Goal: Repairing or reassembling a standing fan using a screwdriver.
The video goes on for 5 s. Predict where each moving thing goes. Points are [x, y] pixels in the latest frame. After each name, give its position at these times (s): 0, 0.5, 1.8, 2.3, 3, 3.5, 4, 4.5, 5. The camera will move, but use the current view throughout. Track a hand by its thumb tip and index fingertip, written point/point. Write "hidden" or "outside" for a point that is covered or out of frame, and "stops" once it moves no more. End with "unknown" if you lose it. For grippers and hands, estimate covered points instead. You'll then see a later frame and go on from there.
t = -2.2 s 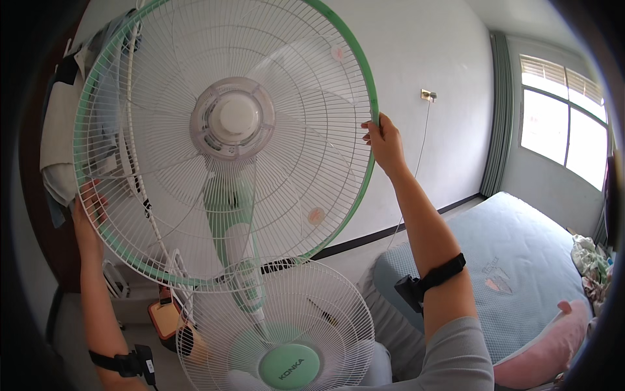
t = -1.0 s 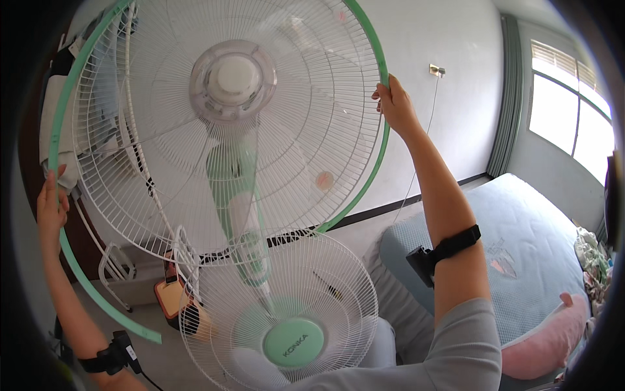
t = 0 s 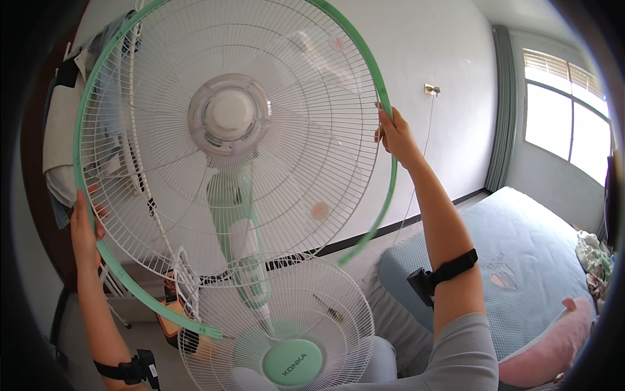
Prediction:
green plastic fan guard ring: [383, 93] [385, 93] [374, 93] [387, 85] [391, 95] [385, 115] [395, 123] [374, 131] [375, 129]
left hand: [78, 192]/[93, 188] [77, 193]/[93, 189] [105, 179]/[120, 176] [106, 181]/[120, 181] [124, 203]/[132, 201] [146, 223]/[151, 225] [145, 224]/[143, 215] [142, 224]/[138, 211] [137, 225]/[134, 213]
right hand: [383, 112]/[376, 110] [385, 110]/[375, 113] [393, 119]/[384, 118] [392, 116]/[384, 114] [391, 122]/[384, 116] [386, 143]/[381, 135] [384, 153]/[379, 143] [364, 151]/[360, 150] [366, 149]/[357, 155]

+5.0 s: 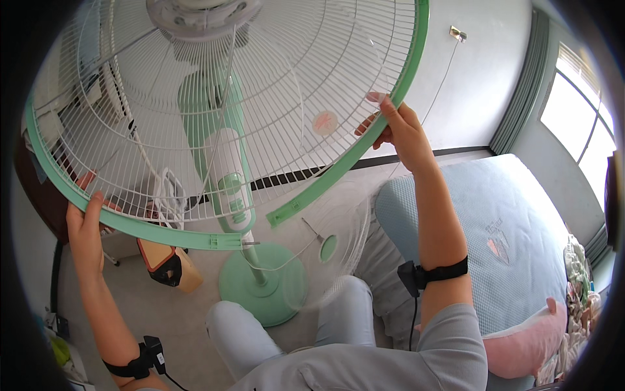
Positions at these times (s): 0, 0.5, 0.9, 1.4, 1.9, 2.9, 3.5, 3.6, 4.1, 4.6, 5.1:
green plastic fan guard ring: [406, 78] [404, 83] [370, 70] [360, 69] [361, 80] [329, 119] [307, 114] [314, 113] [333, 78] [377, 30] [393, 4]
left hand: [94, 192]/[92, 174] [95, 192]/[92, 174] [98, 187]/[96, 170] [125, 175]/[141, 174] [134, 180]/[140, 172] [165, 177]/[173, 175] [154, 167]/[162, 163] [153, 166]/[161, 162] [158, 173]/[166, 163] [165, 178]/[174, 173] [148, 182]/[153, 170]
right hand: [383, 97]/[369, 100] [377, 107]/[373, 99] [376, 100]/[372, 89] [346, 107]/[349, 98] [331, 115]/[331, 110] [234, 167]/[229, 173] [219, 151]/[210, 169] [222, 150]/[211, 174] [264, 142]/[252, 174] [371, 94]/[348, 94] [384, 89]/[364, 84]

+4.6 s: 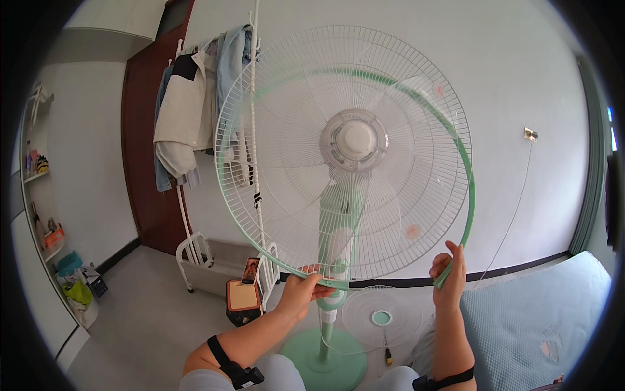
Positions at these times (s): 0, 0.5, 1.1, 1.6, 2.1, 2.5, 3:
green plastic fan guard ring: [471, 200] [482, 175] [491, 104] [492, 108] [475, 72] [433, 54] [435, 75]
left hand: [319, 275]/[324, 273] [305, 273]/[307, 265] [297, 311]/[293, 286] [210, 214]/[216, 218] [205, 106]/[211, 110] [237, 65]/[238, 73] [246, 78]/[245, 96]
right hand: [462, 246]/[448, 243] [471, 239]/[460, 232] [484, 186]/[468, 189] [506, 172]/[497, 180] [492, 125]/[488, 120] [454, 86]/[448, 84] [454, 103]/[449, 107]

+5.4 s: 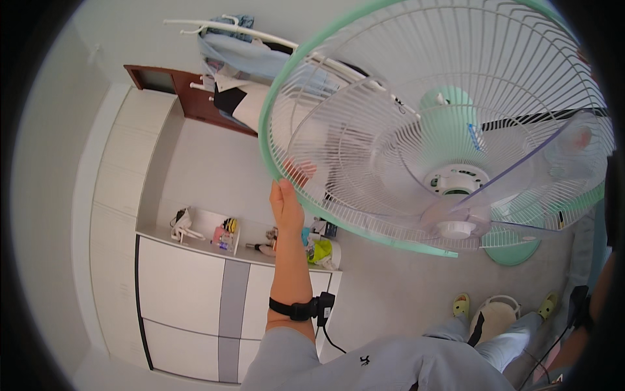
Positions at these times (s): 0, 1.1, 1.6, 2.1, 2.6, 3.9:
green plastic fan guard ring: [268, 156] [273, 163] [296, 194] [365, 239] [398, 246] [441, 250]
left hand: [282, 176]/[290, 163] [298, 183]/[297, 169] [333, 213]/[332, 202] [345, 214]/[344, 207] [369, 228]/[369, 221] [408, 233]/[410, 231]

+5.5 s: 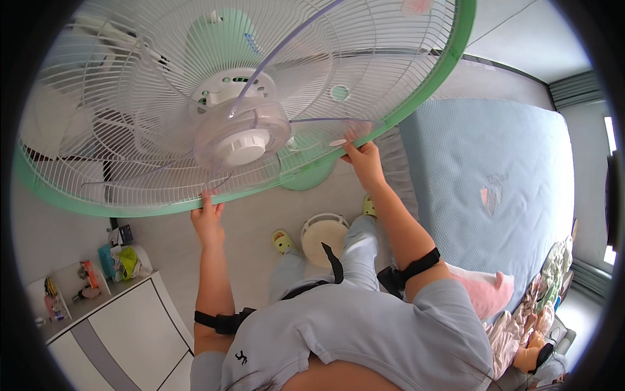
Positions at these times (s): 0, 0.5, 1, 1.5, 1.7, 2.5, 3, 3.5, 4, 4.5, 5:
green plastic fan guard ring: [254, 190] [258, 191] [259, 191] [259, 190] [255, 192] [257, 193] [266, 187] [280, 178] [281, 187] [284, 160] [282, 153]
left hand: [205, 193]/[208, 191] [216, 191]/[218, 189] [222, 190]/[228, 187] [223, 190]/[224, 186] [220, 195]/[220, 188] [227, 198]/[229, 191] [257, 187]/[258, 181] [273, 179]/[277, 175] [282, 188]/[281, 176] [282, 168]/[286, 159] [284, 165]/[288, 154]
right hand: [346, 140]/[344, 136] [325, 151]/[323, 150] [325, 154]/[321, 152] [326, 154]/[326, 150] [332, 155]/[333, 150] [326, 162]/[322, 154] [321, 163]/[315, 159] [322, 163]/[315, 159] [329, 162]/[320, 153] [331, 151]/[318, 143] [330, 146]/[320, 138]

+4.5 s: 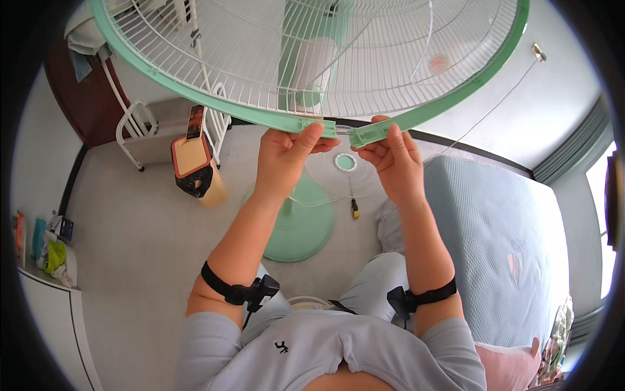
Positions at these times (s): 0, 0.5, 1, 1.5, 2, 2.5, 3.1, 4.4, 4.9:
green plastic fan guard ring: [317, 127] [315, 121] [325, 142] [321, 146] [321, 142] [327, 143] [330, 144] [338, 137] [359, 88]
left hand: [317, 127]/[322, 124] [322, 123]/[327, 120] [329, 146]/[331, 133] [322, 146]/[324, 133] [323, 144]/[326, 148] [332, 142]/[336, 130] [331, 144]/[331, 126] [344, 142]/[336, 131] [358, 130]/[341, 133]
right hand: [394, 127]/[372, 123] [391, 123]/[373, 118] [390, 142]/[377, 131] [395, 141]/[376, 130] [393, 139]/[373, 128] [400, 136]/[380, 127] [397, 135]/[380, 126] [373, 134]/[371, 126] [405, 123]/[382, 121]

